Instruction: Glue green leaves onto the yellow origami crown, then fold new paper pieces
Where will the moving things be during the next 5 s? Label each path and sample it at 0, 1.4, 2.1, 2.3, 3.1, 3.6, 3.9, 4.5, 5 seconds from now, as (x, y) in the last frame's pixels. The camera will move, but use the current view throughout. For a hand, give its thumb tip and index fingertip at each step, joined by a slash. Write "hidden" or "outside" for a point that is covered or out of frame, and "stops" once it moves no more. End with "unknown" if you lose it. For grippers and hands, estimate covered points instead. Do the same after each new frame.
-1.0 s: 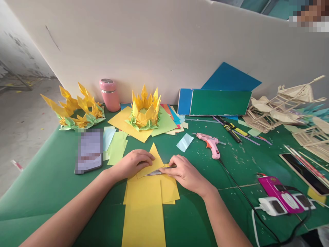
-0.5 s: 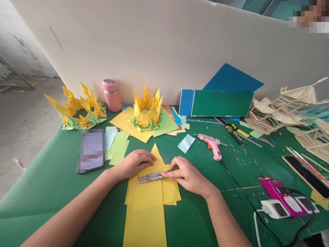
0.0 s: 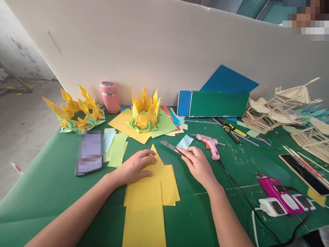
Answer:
folded yellow paper triangle: (154, 160) (155, 157) (160, 135) (159, 131) stops
light blue paper square: (185, 142) (185, 142) (182, 145) (183, 141) (115, 142) stops
yellow paper sheet: (144, 214) (144, 214) (144, 214) (144, 214) (140, 213) (143, 199) (145, 193) (150, 175) (152, 162)
left hand: (151, 172)/(156, 165) (148, 162)/(152, 153) (150, 143)/(155, 144) (154, 146)/(159, 142) (153, 186)/(156, 166) (154, 172)/(154, 166) (154, 168)/(151, 160) (146, 158)/(144, 149) (146, 152)/(142, 153)
right hand: (184, 156)/(177, 149) (167, 161)/(158, 157) (184, 147)/(179, 141) (186, 141)/(181, 135) (131, 147)/(126, 149) (153, 170)/(150, 159) (150, 174)/(148, 157) (160, 157)/(159, 155) (167, 152)/(165, 152)

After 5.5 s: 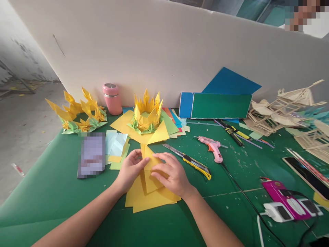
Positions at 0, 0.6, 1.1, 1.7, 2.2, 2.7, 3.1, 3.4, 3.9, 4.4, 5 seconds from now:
yellow paper sheet: (152, 170) (157, 169) (158, 170) (162, 177) (162, 177) (162, 178) (163, 184) (163, 186) (163, 192) (162, 190) (154, 165)
left hand: (150, 156)/(146, 155) (155, 163)/(148, 160) (153, 163)/(150, 163) (156, 169)/(161, 168) (156, 168)/(161, 168) (156, 169)/(162, 165) (156, 173)/(163, 165) (155, 174)/(165, 164) (155, 177)/(168, 167) (155, 175)/(167, 163) (147, 159)/(150, 145)
right hand: (155, 169)/(152, 171) (157, 166)/(158, 168) (156, 166)/(159, 165) (163, 158)/(165, 162) (161, 159)/(165, 163) (161, 158)/(164, 163) (163, 157)/(165, 161) (163, 158)/(166, 160) (165, 159)/(168, 164) (163, 155)/(163, 159) (161, 161)/(166, 167)

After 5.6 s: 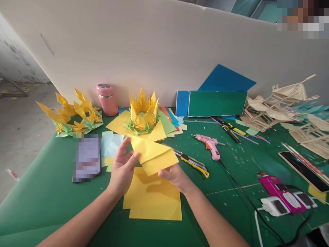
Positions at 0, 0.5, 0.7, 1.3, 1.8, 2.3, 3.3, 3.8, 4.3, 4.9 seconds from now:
yellow paper sheet: (153, 155) (150, 167) (150, 172) (147, 179) (149, 178) (151, 170) (153, 167) (154, 166) stops
left hand: (137, 152)/(130, 139) (139, 152)/(142, 152) (144, 153)/(141, 151) (149, 163)/(152, 165) (144, 170)/(151, 171) (138, 170)/(152, 169) (146, 172)/(154, 171) stops
right hand: (158, 169)/(152, 152) (160, 168)/(152, 167) (165, 169)/(151, 173) (162, 177)/(152, 185) (162, 179)/(157, 184) (158, 171)/(164, 175) (158, 169)/(164, 172) (160, 170)/(166, 173) (160, 170)/(166, 173) (157, 174)/(165, 176)

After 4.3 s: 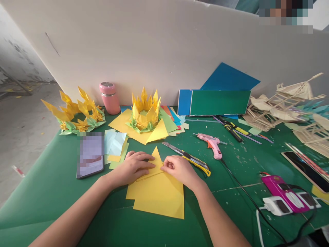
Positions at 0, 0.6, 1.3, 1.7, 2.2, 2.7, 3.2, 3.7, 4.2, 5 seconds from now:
yellow utility knife: (189, 158) (189, 158) (189, 158) (189, 158) (189, 158) (187, 156) (179, 161) (181, 165) (181, 165) (170, 171)
yellow paper sheet: (156, 164) (156, 162) (156, 156) (157, 158) (156, 163) (156, 163) (157, 164) (156, 160) stops
right hand: (162, 168)/(168, 171) (159, 172)/(166, 174) (143, 177)/(149, 179) (136, 180)/(140, 180) (160, 173)/(166, 175) (182, 157)/(181, 150) (184, 163)/(173, 158) (175, 165)/(166, 162) (176, 167)/(167, 166) (170, 173)/(160, 170)

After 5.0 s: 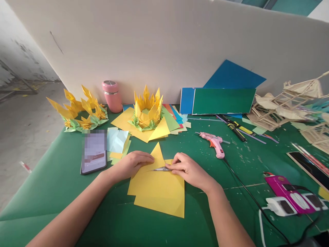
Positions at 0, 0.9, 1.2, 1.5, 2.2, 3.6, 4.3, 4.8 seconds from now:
yellow utility knife: (171, 169) (164, 172) (162, 174) (168, 165) (191, 156) stops
yellow paper sheet: (157, 158) (156, 159) (156, 159) (156, 156) (159, 155) (172, 136) stops
yellow paper strip: hidden hidden hidden hidden (156, 164) (122, 141) stops
yellow paper sheet: (160, 193) (160, 193) (160, 193) (160, 193) (160, 193) (156, 187) stops
left hand: (147, 160)/(155, 163) (148, 161)/(155, 163) (148, 161)/(155, 164) (148, 162)/(154, 163) (151, 159)/(151, 162) (145, 153)/(148, 149) (151, 172)/(157, 167) (152, 165)/(157, 166)
right hand: (171, 170)/(161, 167) (164, 173)/(157, 172) (164, 174)/(156, 174) (174, 166)/(165, 164) (167, 164)/(159, 152) (155, 189)/(151, 166) (156, 179)/(156, 164) (158, 166)/(159, 166)

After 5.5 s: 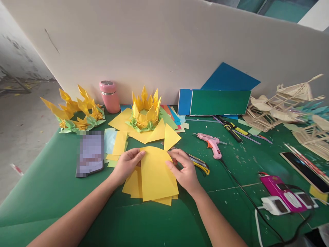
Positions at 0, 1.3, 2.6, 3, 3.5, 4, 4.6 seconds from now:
left hand: (148, 151)/(145, 159) (154, 160)/(151, 152) (151, 160)/(144, 160) (151, 161)/(149, 159) (151, 162)/(152, 156) (151, 163)/(153, 155) (151, 165)/(154, 154)
right hand: (168, 160)/(163, 156) (157, 164)/(156, 168) (152, 164)/(160, 168) stops

